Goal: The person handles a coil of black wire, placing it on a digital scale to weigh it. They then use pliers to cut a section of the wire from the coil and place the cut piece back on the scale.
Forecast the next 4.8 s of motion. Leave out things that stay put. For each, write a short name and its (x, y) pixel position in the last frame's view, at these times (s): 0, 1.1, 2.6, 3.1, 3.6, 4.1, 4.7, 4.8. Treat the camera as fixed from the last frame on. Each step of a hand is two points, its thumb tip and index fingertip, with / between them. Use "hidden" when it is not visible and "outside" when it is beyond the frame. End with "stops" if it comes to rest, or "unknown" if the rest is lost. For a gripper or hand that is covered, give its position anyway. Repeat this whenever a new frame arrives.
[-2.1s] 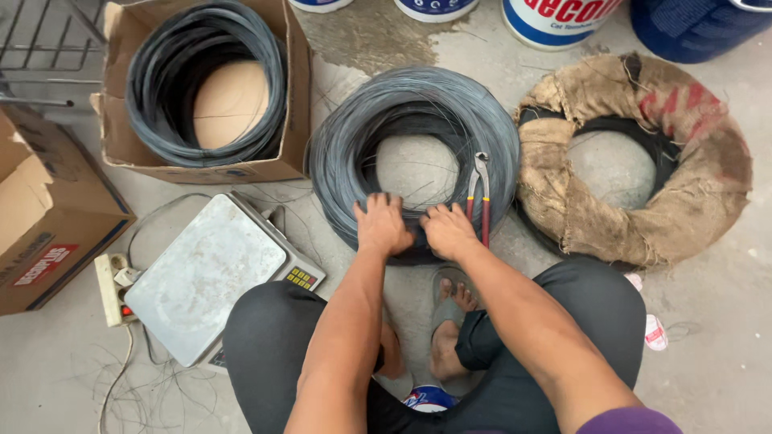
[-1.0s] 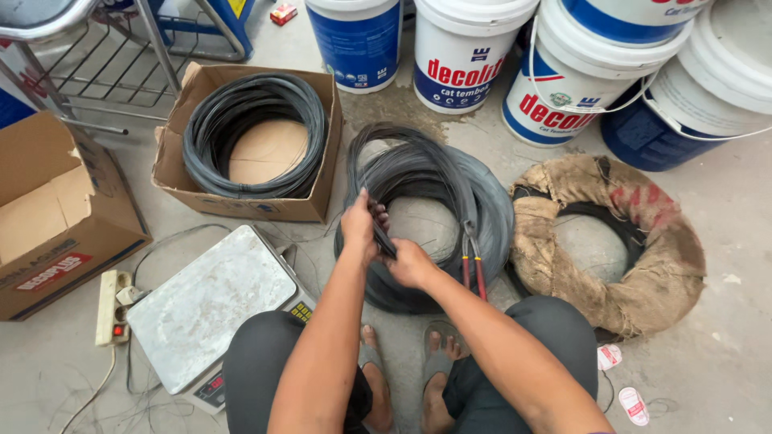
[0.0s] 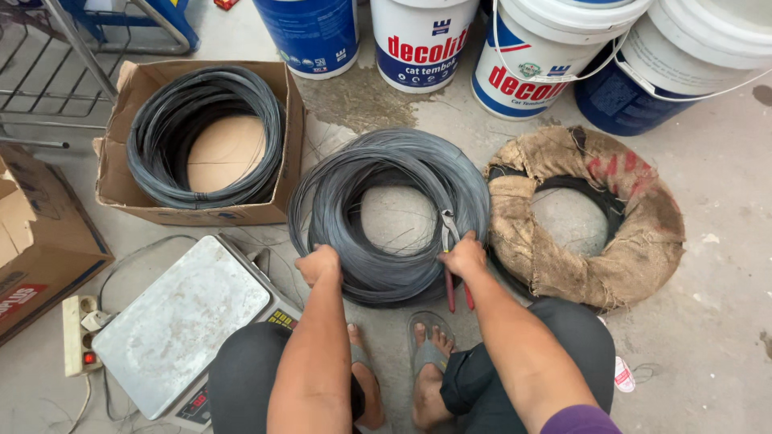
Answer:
red-handled pliers: (454, 253) (490, 232) (477, 245) (475, 246) (488, 219) (491, 251) (491, 226) (492, 229)
left hand: (315, 247)/(306, 262) (322, 249)/(320, 262) (333, 250)/(317, 249) (336, 257)/(321, 258) (324, 242)/(317, 244) (326, 237)/(317, 251) (330, 248)/(319, 260) (327, 245)/(318, 257)
right hand: (441, 253)/(467, 239) (479, 221)/(489, 221) (462, 227)/(474, 228) (459, 231)/(472, 231) (477, 206)/(491, 195) (484, 231)/(503, 234) (481, 210)/(497, 213) (482, 212)/(499, 217)

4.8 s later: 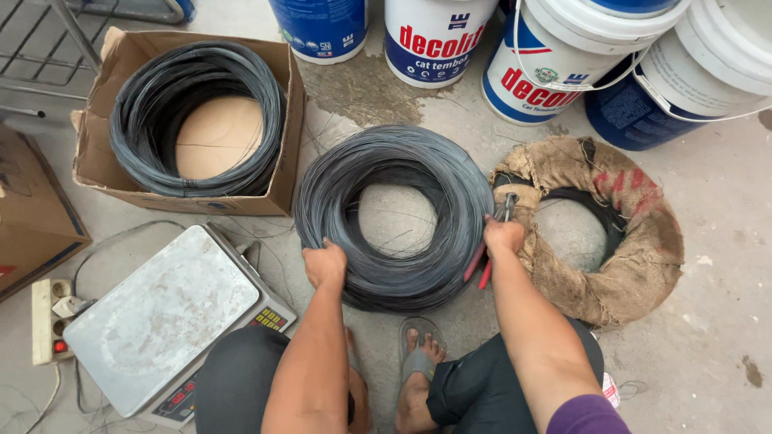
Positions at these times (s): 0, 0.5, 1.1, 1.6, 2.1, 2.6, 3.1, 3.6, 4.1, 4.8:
red-handled pliers: (495, 236) (492, 253) (504, 251) (500, 204) (439, 279) (385, 286) (355, 309) (354, 311) (373, 291) (502, 228)
left hand: (324, 242)/(314, 254) (336, 225)/(318, 231) (334, 227)/(312, 238) (336, 222)/(317, 232) (343, 234)/(327, 244) (329, 251)/(318, 248) (342, 273)/(330, 263) (340, 274)/(331, 275) (335, 244)/(321, 251) (322, 246)/(318, 258)
right hand: (486, 218)/(502, 224) (474, 224)/(493, 237) (507, 231)/(512, 241) (504, 177)/(509, 171) (459, 218)/(455, 183) (376, 273)/(383, 256) (373, 307)/(380, 285) (368, 303)/(379, 283) (374, 272)/(390, 261) (495, 209)/(507, 207)

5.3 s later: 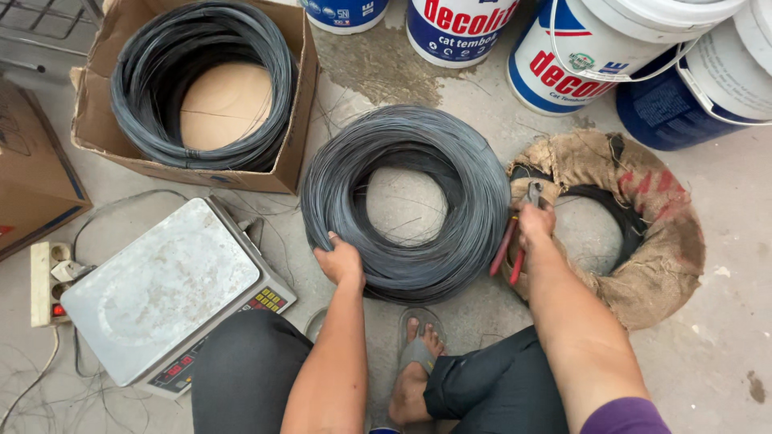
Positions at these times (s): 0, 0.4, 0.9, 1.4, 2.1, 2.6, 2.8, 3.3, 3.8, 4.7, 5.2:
red-handled pliers: (519, 229) (510, 222) (548, 293) stops
small bundle of black wire loops: hidden hidden hidden hidden hidden (424, 176) (443, 166) (474, 163) (481, 161) (502, 117) (447, 165)
large coil of black wire: (405, 203) (403, 203) (407, 210) (406, 230) (419, 228) (422, 257) (411, 227) (412, 225) (408, 218) (409, 231) (408, 246)
left hand: (330, 234)/(323, 246) (331, 232)/(325, 245) (341, 224)/(337, 240) (353, 218)/(360, 229) (375, 209)/(369, 221) (397, 184)/(404, 184) (392, 240)/(363, 243) (374, 261)/(316, 267) (371, 259)/(355, 260) (379, 207)/(366, 209) (460, 161)/(436, 151)
right hand: (511, 208)/(540, 201) (536, 200)/(541, 195) (449, 220)/(455, 205) (376, 278)/(384, 253) (409, 275)/(415, 255) (443, 232)/(452, 240) (483, 204)/(485, 220) (517, 191)/(512, 206) (530, 193)/(522, 211) (555, 191)/(543, 210) (487, 210)/(494, 220)

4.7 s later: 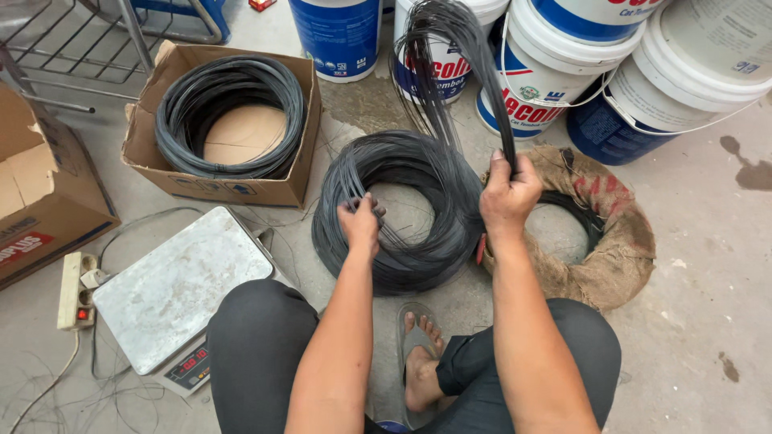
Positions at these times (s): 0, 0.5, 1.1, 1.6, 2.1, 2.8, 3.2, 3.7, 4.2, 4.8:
small bundle of black wire loops: (456, 102) (423, 149) (429, 159) (444, 140) (490, 104) (473, 133) (459, 138) (448, 144) (445, 131) (461, 144)
left hand: (371, 195)/(361, 199) (431, 140)/(414, 143) (476, 118)/(450, 121) (439, 162)/(427, 153) (410, 183)/(391, 170) (437, 145)/(426, 133) (482, 148)/(428, 123) (498, 142)/(476, 147) (460, 124)/(460, 148) (473, 187)/(466, 192)
right hand: (499, 153)/(493, 170) (455, 180)/(462, 190) (456, 169)/(452, 182) (477, 155)/(473, 175) (519, 139)/(514, 159) (495, 168)/(490, 185) (454, 194)/(456, 204) (450, 204)/(454, 205) (411, 251)/(404, 216) (454, 110)/(464, 130)

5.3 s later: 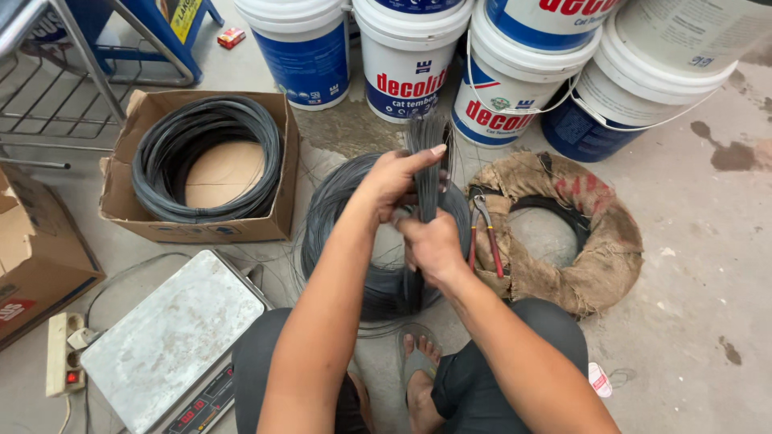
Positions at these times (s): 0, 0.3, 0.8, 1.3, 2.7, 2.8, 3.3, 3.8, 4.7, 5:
red-handled pliers: (484, 231) (484, 231) (484, 231) (470, 230) (469, 233) (470, 225) (478, 196) (507, 149) (432, 176) (455, 162)
small bundle of black wire loops: (425, 199) (415, 185) (403, 194) (408, 191) (415, 184) (421, 186) (421, 186) (416, 189) stops
left hand: (449, 150)/(437, 159) (448, 170)/(418, 168) (415, 158)/(404, 166) (404, 159)/(402, 176) (426, 167)/(427, 182) (430, 171)/(430, 186) (426, 164)/(421, 179) (412, 163)/(405, 182) (407, 164)/(402, 183) (405, 172)/(398, 191)
right hand: (392, 219)/(409, 230) (385, 250)/(394, 249) (423, 243)/(419, 225) (449, 207)/(458, 207) (471, 243)/(477, 246) (471, 241)/(474, 239) (463, 223)/(465, 214) (475, 179)/(486, 168) (418, 212)/(418, 195) (416, 170)/(421, 171)

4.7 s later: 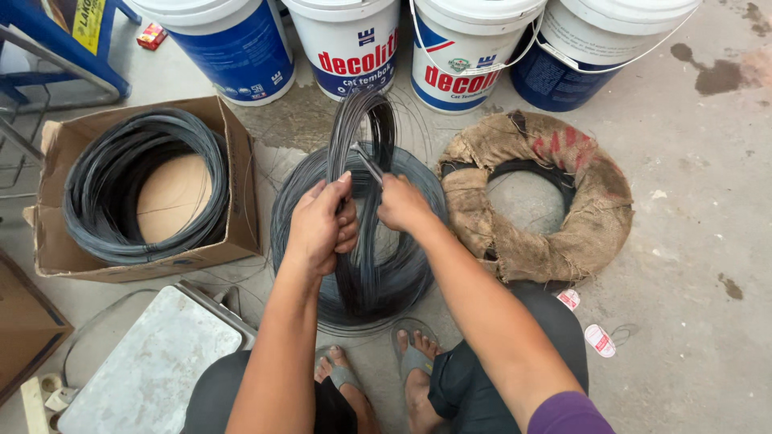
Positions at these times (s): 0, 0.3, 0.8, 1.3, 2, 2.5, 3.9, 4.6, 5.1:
red-handled pliers: (381, 178) (407, 162) (401, 163) (401, 162) (394, 216) (374, 221) (375, 186) (382, 181) (381, 180)
small bundle of black wire loops: (362, 199) (361, 203) (350, 200) (351, 200) (362, 202) (363, 204) (357, 213) (366, 217) (360, 212)
left hand: (348, 172)/(346, 196) (348, 182)/(343, 206) (337, 183)/(334, 207) (340, 187)/(334, 211) (360, 183)/(359, 198) (367, 192)/(367, 206) (336, 188)/(373, 212) (303, 180)/(251, 170) (327, 179)/(321, 177)
right hand: (386, 206)/(384, 187) (375, 161)/(381, 160) (372, 166)/(384, 158) (375, 164)/(385, 157) (364, 194)/(367, 204) (371, 209)/(363, 209) (346, 187)/(359, 168) (361, 187)/(370, 163) (358, 191)/(368, 167)

